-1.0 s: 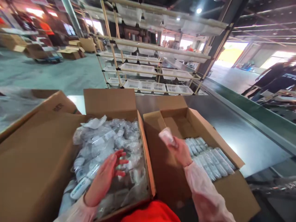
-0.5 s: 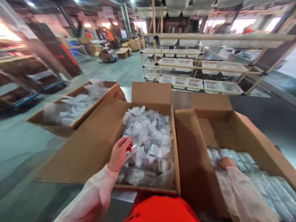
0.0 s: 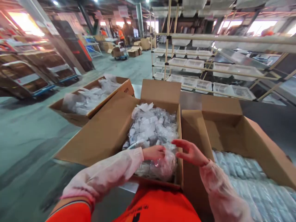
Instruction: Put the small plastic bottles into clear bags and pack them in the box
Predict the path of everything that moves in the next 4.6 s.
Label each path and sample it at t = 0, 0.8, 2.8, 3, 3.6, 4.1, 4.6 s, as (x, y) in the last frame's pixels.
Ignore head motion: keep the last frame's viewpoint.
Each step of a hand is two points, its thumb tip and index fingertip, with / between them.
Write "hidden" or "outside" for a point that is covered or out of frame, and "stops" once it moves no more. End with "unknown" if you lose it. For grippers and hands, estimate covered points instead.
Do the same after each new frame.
small bottle in bubble bag: (165, 163) (169, 141) (173, 146) (170, 152) (167, 170) (168, 166) (154, 150)
left hand: (165, 160)/(165, 161) (160, 140)/(159, 137) (172, 140)/(174, 131) (170, 143)/(174, 133) (168, 167)/(170, 161) (162, 162)/(159, 165) (159, 138)/(161, 142)
right hand: (176, 153)/(173, 140) (173, 154)/(168, 143) (182, 143)/(176, 145) (182, 143)/(175, 146) (172, 160)/(172, 161) (179, 152)/(181, 155) (163, 153)/(163, 150)

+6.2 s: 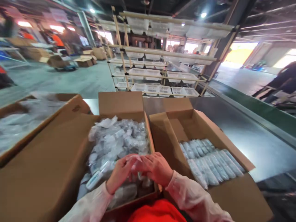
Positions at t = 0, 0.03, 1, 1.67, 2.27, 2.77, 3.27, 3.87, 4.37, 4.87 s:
small bottle in bubble bag: (138, 164) (139, 163) (183, 143) hidden hidden hidden hidden hidden hidden hidden
small bottle in bubble bag: hidden hidden (139, 165) (141, 165) (130, 158) (140, 160) (135, 155) (139, 162) (142, 165) hidden
left hand: (138, 157)/(141, 157) (139, 157)/(141, 156) (132, 160)/(134, 157) (139, 168)/(139, 172) (104, 142)/(109, 139) (134, 170)/(138, 168) (131, 174)/(132, 172) (128, 172)/(132, 165) (136, 158)/(137, 160) (131, 158)/(129, 157)
right hand: (141, 176)/(139, 159) (143, 175)/(140, 158) (174, 135)/(175, 131) (143, 152)/(142, 151) (138, 164)/(138, 163) (153, 138)/(151, 140) (140, 166)/(143, 162) (143, 161)/(144, 157) (150, 169)/(149, 158) unknown

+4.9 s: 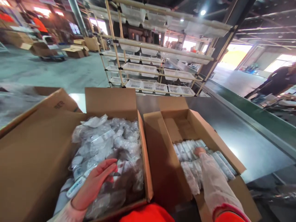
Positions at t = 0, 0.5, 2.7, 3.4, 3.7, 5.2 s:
small bottle in bubble bag: hidden hidden (119, 173) (129, 164) (130, 169) hidden
left hand: (117, 164)/(117, 162) (116, 156)/(118, 153) (113, 167)/(120, 161) (115, 179)/(120, 169) (127, 166)/(130, 162) (127, 133)/(125, 140)

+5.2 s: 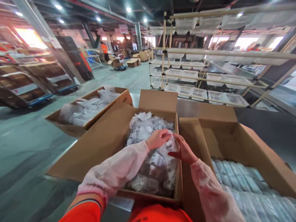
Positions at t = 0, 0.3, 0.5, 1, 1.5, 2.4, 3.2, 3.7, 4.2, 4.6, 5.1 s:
small bottle in bubble bag: (168, 146) (166, 143) (168, 140) (165, 127) (164, 143) (165, 164) (170, 169) hidden hidden hidden hidden
left hand: (171, 135)/(167, 140) (165, 135)/(163, 134) (166, 154)/(163, 146) (159, 126)/(160, 126) (153, 143)/(154, 140) (159, 172)/(157, 171) (171, 161)/(170, 164) (161, 154)/(159, 157) (160, 156)/(162, 153) (170, 144)/(172, 144) (168, 137)/(168, 140)
right hand: (169, 153)/(170, 138) (172, 140)/(172, 144) (173, 140)/(173, 140) (174, 139)/(173, 130) (202, 123)/(198, 122) (170, 169)/(167, 164) (175, 176)/(174, 168) unknown

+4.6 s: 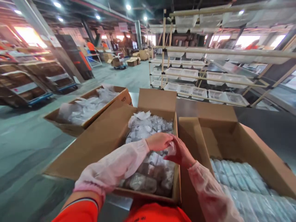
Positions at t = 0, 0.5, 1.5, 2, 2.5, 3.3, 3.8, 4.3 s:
clear bubble bag: (170, 149) (169, 149) (181, 149) (181, 157) (174, 147) (166, 151) (169, 160) (166, 165)
small white plastic bottle: hidden (162, 156) (155, 152) (169, 165) (166, 162) (162, 158) (164, 162) (163, 169)
left hand: (168, 143)/(171, 144) (166, 137)/(167, 139) (153, 149)/(158, 147) (170, 169)/(171, 166) (168, 161)/(168, 159) (167, 153)/(167, 152) (163, 155)/(168, 158) unknown
right hand: (165, 157)/(168, 138) (180, 140)/(180, 142) (182, 153)/(182, 153) (176, 164)/(173, 163) (169, 172)/(163, 165) (157, 175)/(152, 167) (153, 178)/(147, 171) (161, 180)/(159, 169)

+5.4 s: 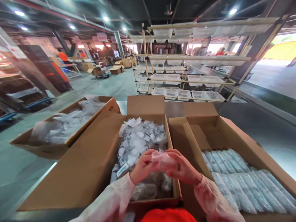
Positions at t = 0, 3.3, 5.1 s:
small bottle in bubble bag: hidden (164, 151) (156, 178)
left hand: (160, 162)/(162, 163) (153, 146)/(156, 147) (160, 176)/(163, 175)
right hand: (165, 170)/(162, 157) (167, 162)/(166, 150) (164, 169)/(156, 176)

